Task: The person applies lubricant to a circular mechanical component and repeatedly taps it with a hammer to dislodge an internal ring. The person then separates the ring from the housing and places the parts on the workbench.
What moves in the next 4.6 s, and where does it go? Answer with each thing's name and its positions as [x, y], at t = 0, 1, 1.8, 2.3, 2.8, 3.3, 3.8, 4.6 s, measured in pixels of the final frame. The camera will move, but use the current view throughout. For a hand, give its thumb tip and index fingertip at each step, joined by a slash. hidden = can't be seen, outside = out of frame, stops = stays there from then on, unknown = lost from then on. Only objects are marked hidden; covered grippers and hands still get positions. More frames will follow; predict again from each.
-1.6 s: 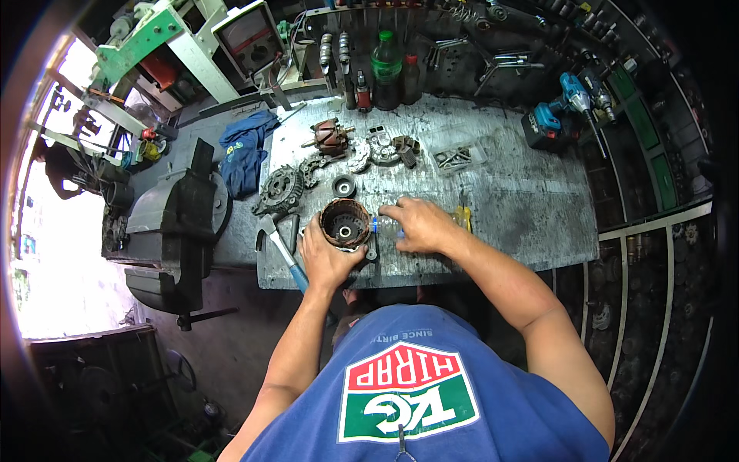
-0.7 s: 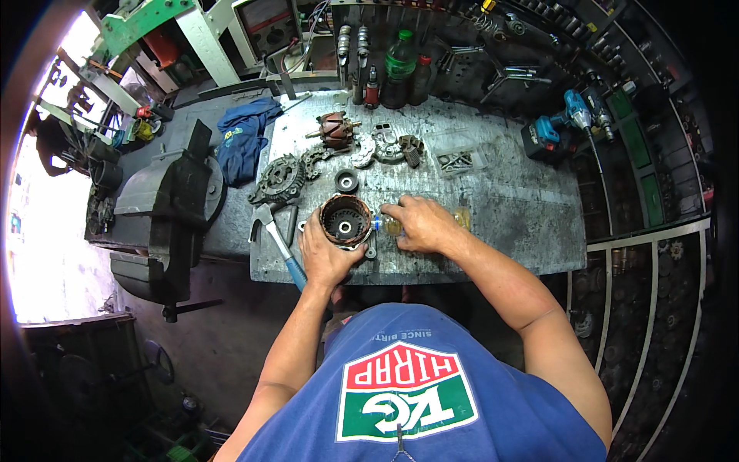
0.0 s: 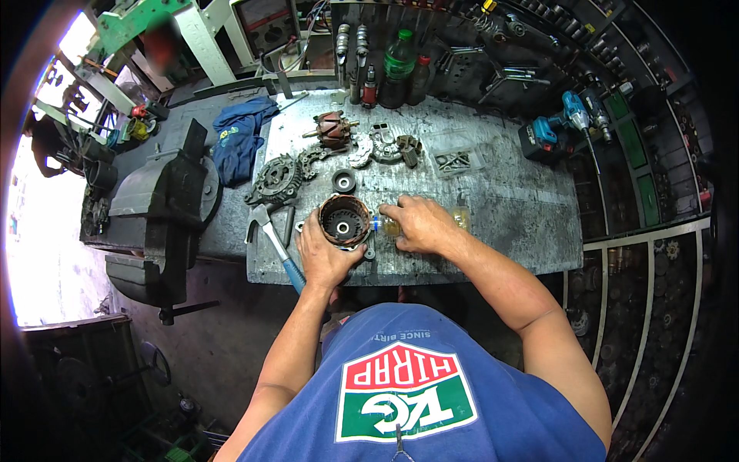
left hand: [360, 248]/[316, 210] [359, 248]/[316, 211] [357, 249]/[316, 210] [347, 254]/[313, 206] [344, 255]/[317, 205] [344, 255]/[315, 205] [344, 256]/[315, 203] [353, 249]/[305, 213]
right hand: [401, 240]/[385, 210] [402, 239]/[385, 209] [400, 237]/[383, 208] [396, 232]/[378, 203] [394, 225]/[373, 197] [395, 233]/[375, 204] [395, 229]/[377, 199] [395, 236]/[378, 205]

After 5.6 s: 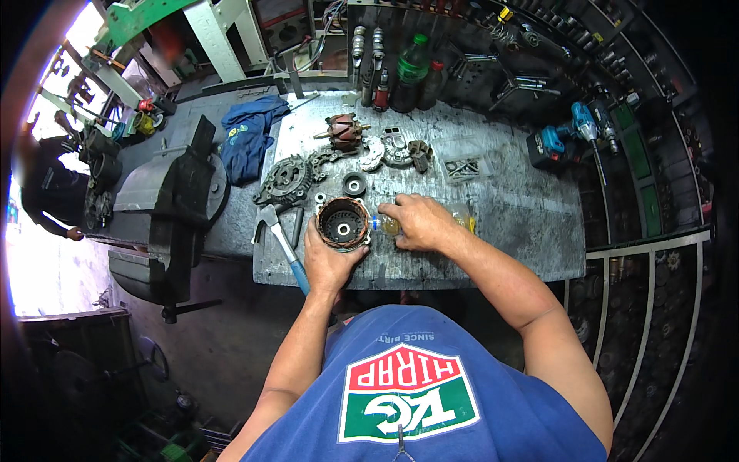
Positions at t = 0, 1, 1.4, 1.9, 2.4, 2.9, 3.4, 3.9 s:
right hand: [400, 238]/[383, 208] [402, 238]/[384, 209] [401, 238]/[384, 209] [401, 237]/[384, 209] [401, 235]/[382, 206] [398, 232]/[379, 203] [398, 225]/[377, 198] [398, 224]/[376, 197]

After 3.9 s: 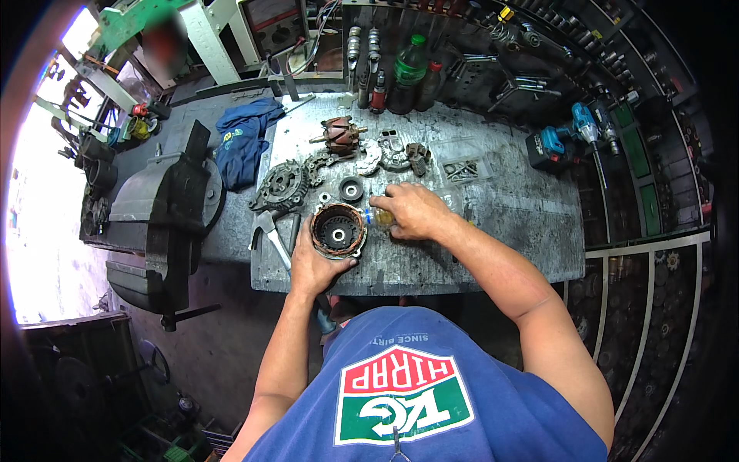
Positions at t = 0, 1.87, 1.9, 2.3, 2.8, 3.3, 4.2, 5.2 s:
round alternator housing with copper stator ring: [338, 231] [337, 245] stops
clear plastic lubricant bottle with blue cap: [412, 215] [420, 230] [420, 231] [419, 235] [418, 233] [420, 233] [417, 231] [413, 226]
left hand: [350, 262]/[312, 215] [350, 272]/[308, 235] [349, 276]/[312, 237] [348, 275]/[322, 232] [348, 273]/[326, 235] [350, 275]/[324, 233] [348, 275]/[327, 233] [343, 279]/[325, 226]
right hand: [396, 229]/[374, 202] [401, 244]/[384, 212] [402, 246]/[385, 213] [400, 251]/[380, 220] [401, 252]/[379, 220] [401, 252]/[378, 222] [399, 247]/[377, 218] [397, 241]/[373, 214]

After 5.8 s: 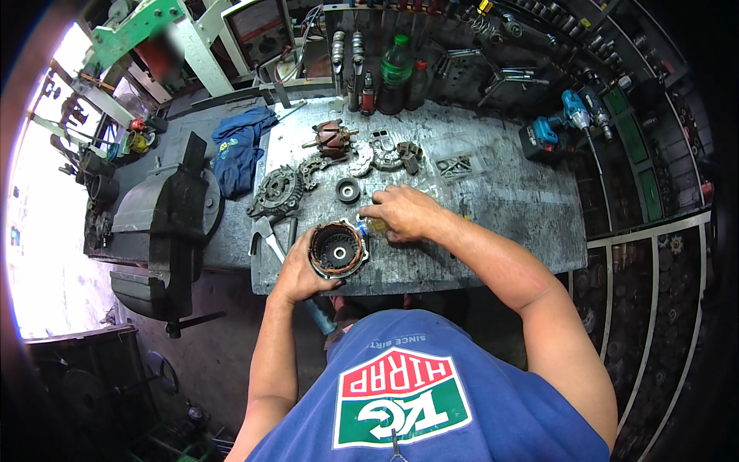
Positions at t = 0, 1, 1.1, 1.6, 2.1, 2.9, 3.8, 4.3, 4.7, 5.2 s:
round alternator housing with copper stator ring: [338, 249] [337, 251] [337, 251] [336, 252] [368, 233] [390, 236] stops
clear plastic lubricant bottle with blue cap: [404, 218] [398, 211] [399, 213] [475, 216] [515, 144] [346, 233] [322, 95] stops
left hand: [339, 279]/[324, 229] [335, 281]/[325, 228] [336, 282]/[328, 231] [340, 281]/[316, 231] [382, 257]/[333, 231] [345, 236]/[311, 208] [325, 106]/[308, 87] [300, 117]/[274, 100] [343, 267]/[318, 243] [369, 269]/[341, 249]
right hand: [392, 233]/[363, 212] [387, 228]/[358, 207] [388, 229]/[361, 204] [463, 224]/[470, 184] [503, 142]/[520, 120] [373, 268]/[374, 195] [470, 308]/[491, 285] [458, 294]/[473, 268] [447, 268]/[447, 241] [385, 230]/[382, 205]

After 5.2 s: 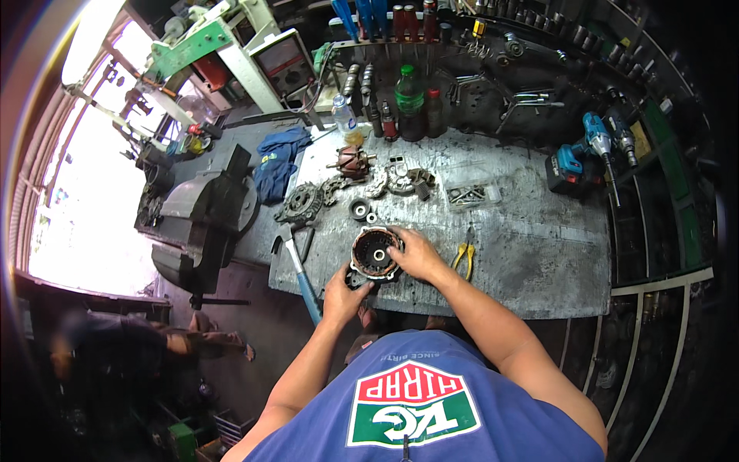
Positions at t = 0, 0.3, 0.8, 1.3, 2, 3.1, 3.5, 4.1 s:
claw hammer with blue handle: [301, 273] [301, 273] [301, 273] [298, 278] [467, 275] [509, 301] [506, 304] [505, 306]
left hand: [371, 284]/[350, 261] [371, 284]/[363, 263] [351, 287]/[344, 267] [316, 311]/[314, 313] [430, 330]/[429, 311] [331, 236]/[335, 232] [387, 294]/[387, 292] [398, 275]/[401, 281]
right hand: [390, 250]/[393, 226] [406, 261]/[413, 236] [428, 284]/[429, 286] [427, 301]/[429, 291] [480, 278]/[437, 256] [499, 290]/[509, 293] [496, 289]/[501, 297] [498, 286]/[503, 299]

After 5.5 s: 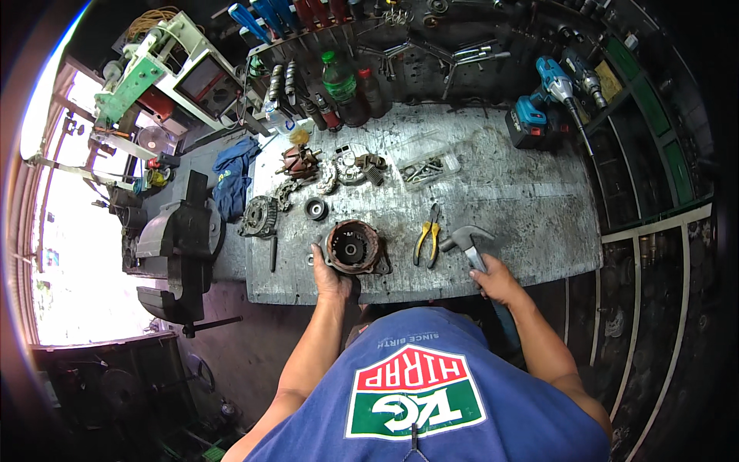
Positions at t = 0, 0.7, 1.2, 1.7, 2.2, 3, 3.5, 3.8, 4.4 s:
round alternator housing with copper stator ring: [353, 247] [341, 233] [335, 218] [333, 207] [334, 209] [323, 209] [326, 213] [323, 212] [320, 227]
claw hammer with blue handle: [487, 280] [449, 284] [463, 264] [504, 263] [538, 302] [525, 282] [559, 320] [463, 274] [471, 285]
left hand: [313, 244]/[338, 232] [300, 238]/[324, 218] [296, 226]/[318, 205] [292, 215]/[314, 192] [293, 219]/[316, 196] [280, 218]/[302, 195] [283, 222]/[304, 199] [284, 222]/[303, 198] [285, 233]/[304, 209]
right hand: [470, 274]/[473, 270] [430, 285]/[431, 264] [444, 272]/[442, 249] [472, 270]/[472, 248] [527, 316]/[523, 278] [482, 295]/[493, 257] [552, 338]/[552, 299] [431, 285]/[442, 254] [455, 282]/[466, 278]

